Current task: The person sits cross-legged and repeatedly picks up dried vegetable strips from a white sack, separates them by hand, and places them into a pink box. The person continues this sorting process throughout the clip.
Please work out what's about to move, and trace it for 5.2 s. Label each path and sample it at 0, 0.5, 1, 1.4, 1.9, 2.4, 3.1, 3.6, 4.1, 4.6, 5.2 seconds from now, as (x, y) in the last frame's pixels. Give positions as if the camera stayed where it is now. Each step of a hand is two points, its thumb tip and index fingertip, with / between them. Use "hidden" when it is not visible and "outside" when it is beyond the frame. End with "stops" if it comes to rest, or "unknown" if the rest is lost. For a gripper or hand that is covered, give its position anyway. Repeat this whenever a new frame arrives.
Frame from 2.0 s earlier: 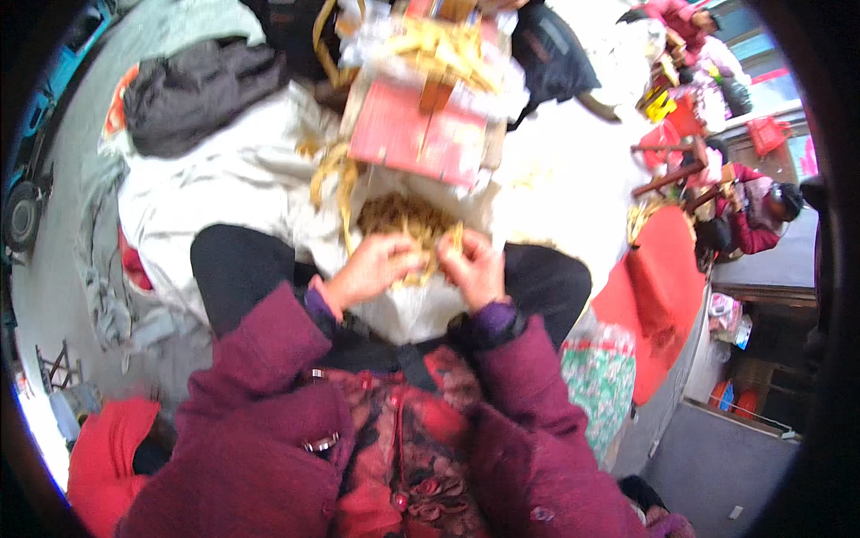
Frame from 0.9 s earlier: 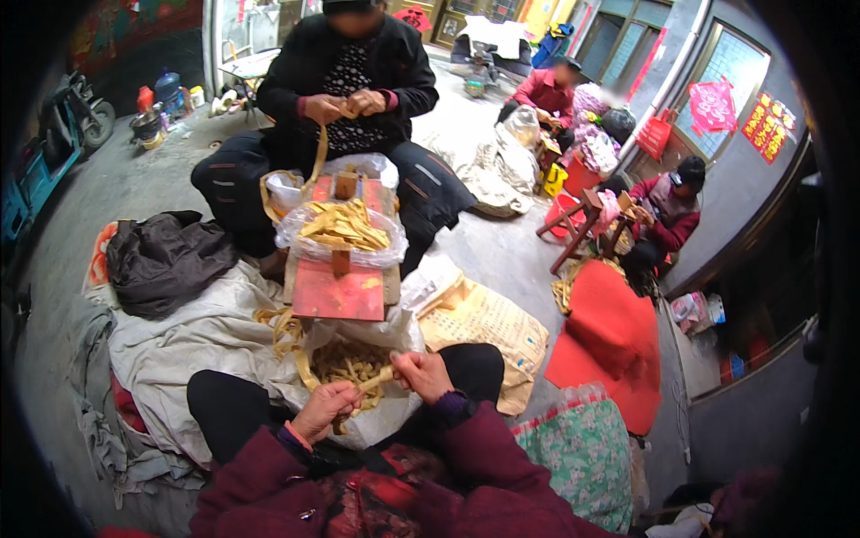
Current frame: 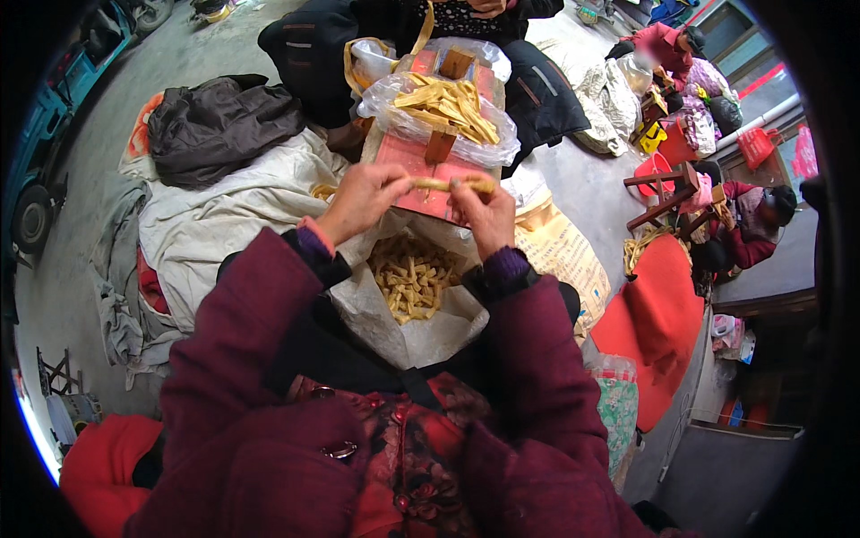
long yellow dried strip: (427, 183) (428, 221) (442, 296) (450, 292) (435, 280) (429, 282) (441, 281) (434, 212) (438, 228) (437, 282) (437, 313)
left hand: (406, 184)/(402, 189) (416, 225)/(411, 226) (427, 295)/(420, 287) (444, 297)/(451, 302) (423, 275)/(432, 282) (430, 283)/(422, 294) (428, 291)/(428, 305) (414, 215)/(413, 224) (420, 242)/(426, 238) (430, 291)/(434, 283) (436, 324)/(433, 315)
right hand: (457, 184)/(455, 184) (456, 221)/(469, 209) (451, 294)/(453, 295) (435, 300)/(424, 283) (434, 284)/(439, 270) (432, 290)/(434, 286) (434, 279)/(434, 276) (461, 208)/(458, 210) (444, 244)/(445, 230) (439, 280)/(436, 278) (439, 289)/(441, 292)

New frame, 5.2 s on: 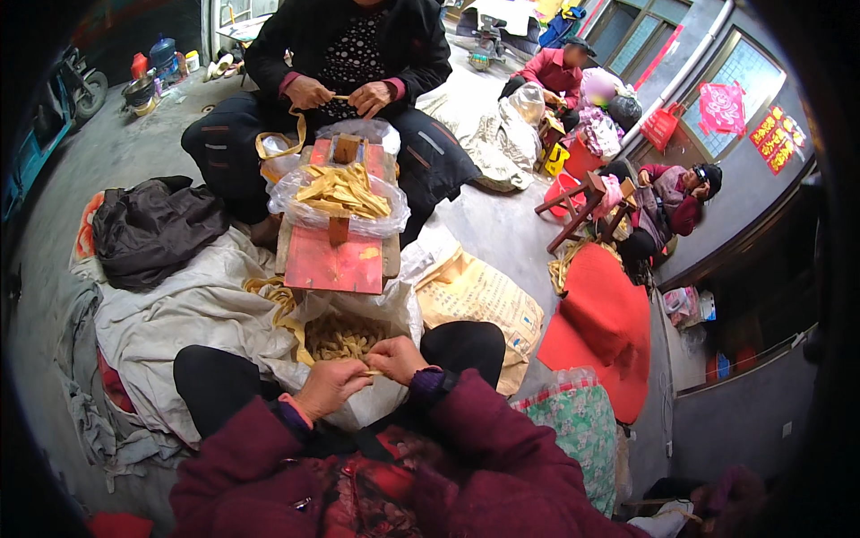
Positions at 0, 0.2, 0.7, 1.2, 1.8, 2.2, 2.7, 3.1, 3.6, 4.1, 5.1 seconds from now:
long yellow dried strip: (370, 374) (361, 380) (344, 369) (350, 352) (353, 346) (363, 344) (360, 357) (343, 274) (345, 302) (367, 353) (352, 359)
left hand: (370, 383)/(365, 376) (349, 375)/(346, 373) (362, 373)/(366, 377) (348, 350)/(354, 352) (356, 353)/(352, 360) (349, 349)/(356, 364) (353, 363)/(358, 373) (328, 282)/(330, 290) (340, 307)/(341, 309) (363, 361)/(367, 351) (362, 360)/(371, 366)
right hand: (367, 352)/(370, 355) (371, 380)/(377, 384) (343, 376)/(345, 367) (351, 356)/(351, 343) (359, 354)/(357, 346) (386, 325)/(381, 316) (374, 347)/(372, 349) (361, 267)/(359, 273) (362, 308)/(368, 298) (368, 330)/(366, 329) (348, 364)/(348, 360)

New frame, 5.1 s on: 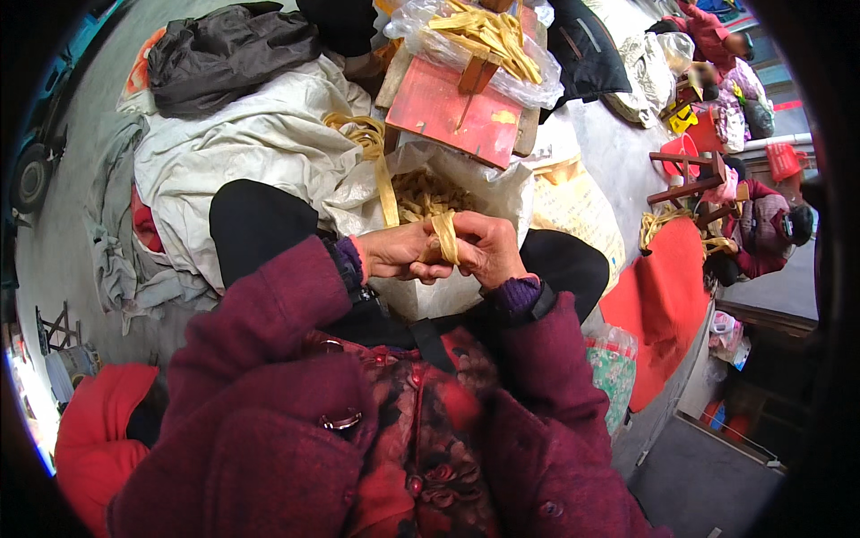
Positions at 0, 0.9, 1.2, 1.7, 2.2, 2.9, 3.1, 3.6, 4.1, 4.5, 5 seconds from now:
long yellow dried strip: (445, 237) (441, 212) (438, 219) (463, 223) (465, 233) (455, 241) (462, 161) (457, 165) (396, 185) (441, 257) (452, 248)
left hand: (456, 243)/(464, 253) (436, 219)/(439, 230) (436, 207)/(438, 228) (446, 227)/(442, 250) (452, 237)/(449, 260) (446, 243)/(440, 262) (444, 162)/(441, 172) (451, 168)/(449, 164) (463, 235)/(466, 225) (444, 239)/(436, 231) (465, 269)/(469, 272)
right hand: (439, 243)/(439, 236) (442, 227)/(452, 232) (450, 219)/(449, 216) (482, 208)/(470, 208) (480, 214)/(466, 221) (474, 228)/(470, 232) (488, 158)/(483, 165) (475, 176)/(487, 165) (479, 198)/(476, 200) (457, 270)/(455, 270) (442, 255)/(444, 244)

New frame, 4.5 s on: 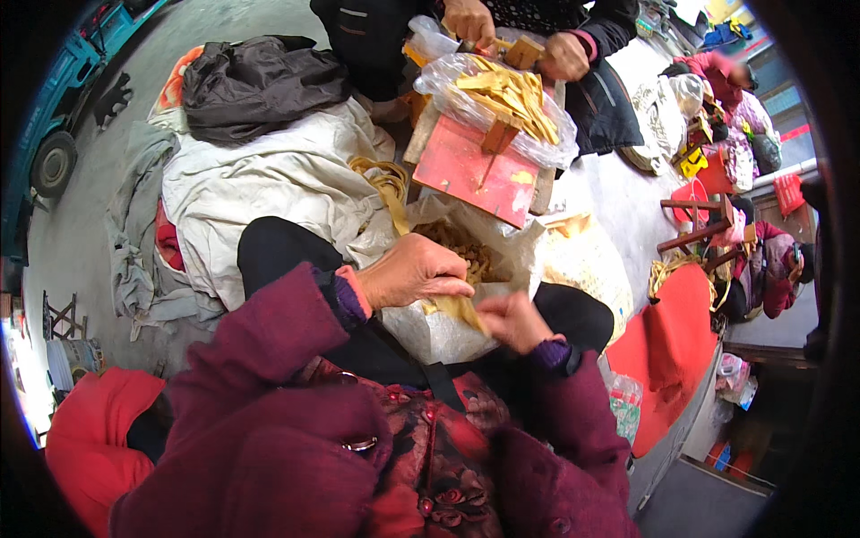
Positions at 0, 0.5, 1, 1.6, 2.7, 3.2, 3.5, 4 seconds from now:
long yellow dried strip: (457, 308) (467, 300) (476, 276) (455, 276) (466, 279) (456, 274) (445, 274) (485, 309)
left hand: (461, 292)/(453, 284) (478, 320)/(481, 323) (468, 267)/(469, 281) (450, 268)/(454, 272) (468, 310)/(477, 255) (464, 290)/(473, 250) (456, 261)/(459, 274) (480, 312)/(481, 303)
right hand: (471, 320)/(468, 321) (457, 306)/(460, 295) (473, 283)/(476, 272) (467, 287)/(469, 281) (489, 272)/(482, 260) (454, 283)/(440, 286) (447, 303)/(441, 303) (488, 283)/(487, 297)

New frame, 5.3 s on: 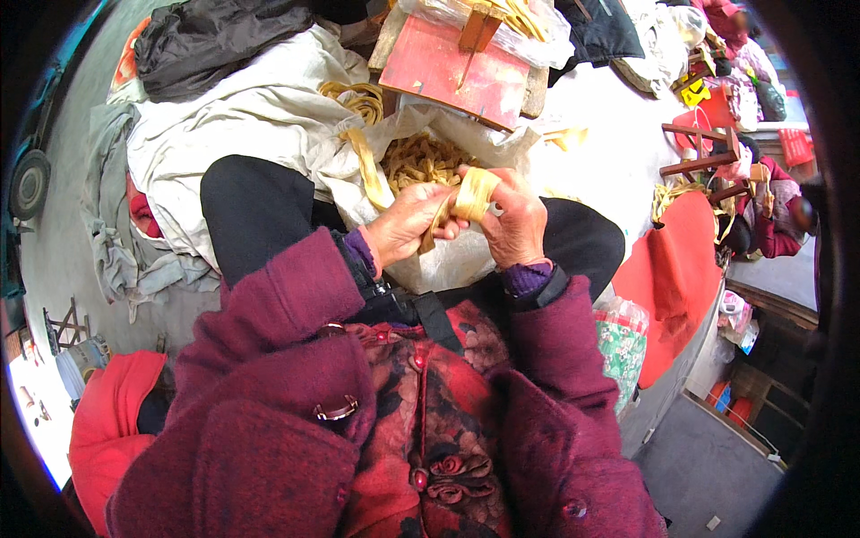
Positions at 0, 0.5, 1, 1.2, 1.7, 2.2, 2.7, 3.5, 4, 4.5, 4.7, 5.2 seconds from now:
long yellow dried strip: (470, 195) (460, 199) (462, 192) (455, 196) (459, 194) (471, 193) (466, 204) (452, 170) (465, 58) (470, 167) (466, 180) (463, 229)
left hand: (461, 191)/(472, 204) (459, 192)/(459, 199) (453, 195)/(451, 177) (455, 206)/(458, 177) (452, 176)/(464, 188) (457, 201)/(456, 224) (449, 210)/(446, 233) (431, 173)/(427, 193) (444, 56)/(437, 66) (456, 162)/(451, 168) (448, 187)/(455, 189) (456, 233)/(453, 222)
right hand: (466, 202)/(467, 175) (456, 203)/(457, 201) (466, 200)/(471, 192) (457, 202)/(460, 193) (480, 180)/(477, 172) (490, 175)/(483, 180) (464, 202)/(456, 197) (483, 171)/(486, 166) (499, 62)/(499, 64) (478, 169)/(475, 152) (487, 182)/(480, 167) (466, 208)/(472, 220)

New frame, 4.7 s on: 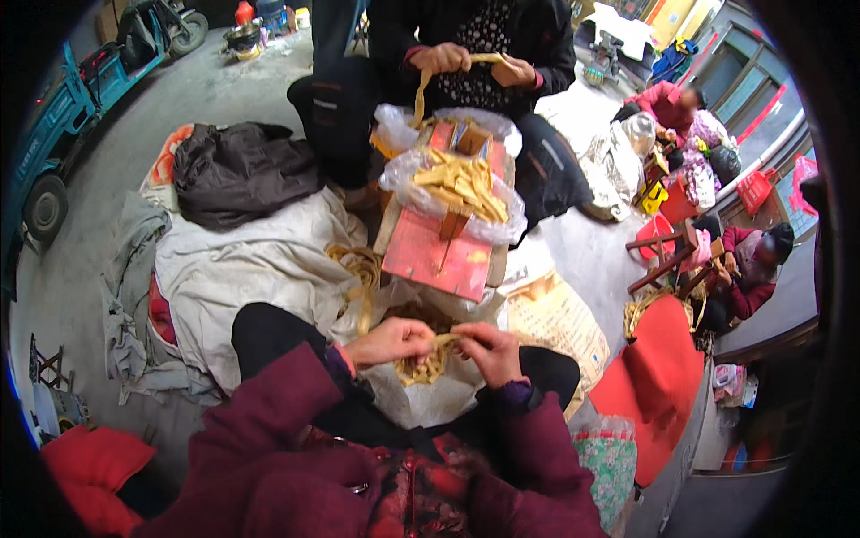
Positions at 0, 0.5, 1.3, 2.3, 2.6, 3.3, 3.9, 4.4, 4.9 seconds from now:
long yellow dried strip: (445, 340) (444, 377) (449, 376) (443, 346) (435, 357) (439, 355) (442, 248) (437, 338) (457, 356)
left hand: (431, 347)/(437, 348) (438, 381)/(436, 372) (443, 384)/(448, 389) (440, 353)/(432, 356) (433, 341)/(438, 357) (427, 356)/(423, 372) (432, 247)/(429, 251) (446, 344)/(442, 343) (449, 361)/(453, 351)
right hand: (461, 341)/(455, 330) (447, 361)/(452, 370) (435, 388)/(430, 362) (445, 354)/(445, 347) (457, 346)/(456, 340) (455, 342)/(459, 345) (465, 247)/(467, 247) (457, 338)/(452, 328) (455, 337)/(454, 346)

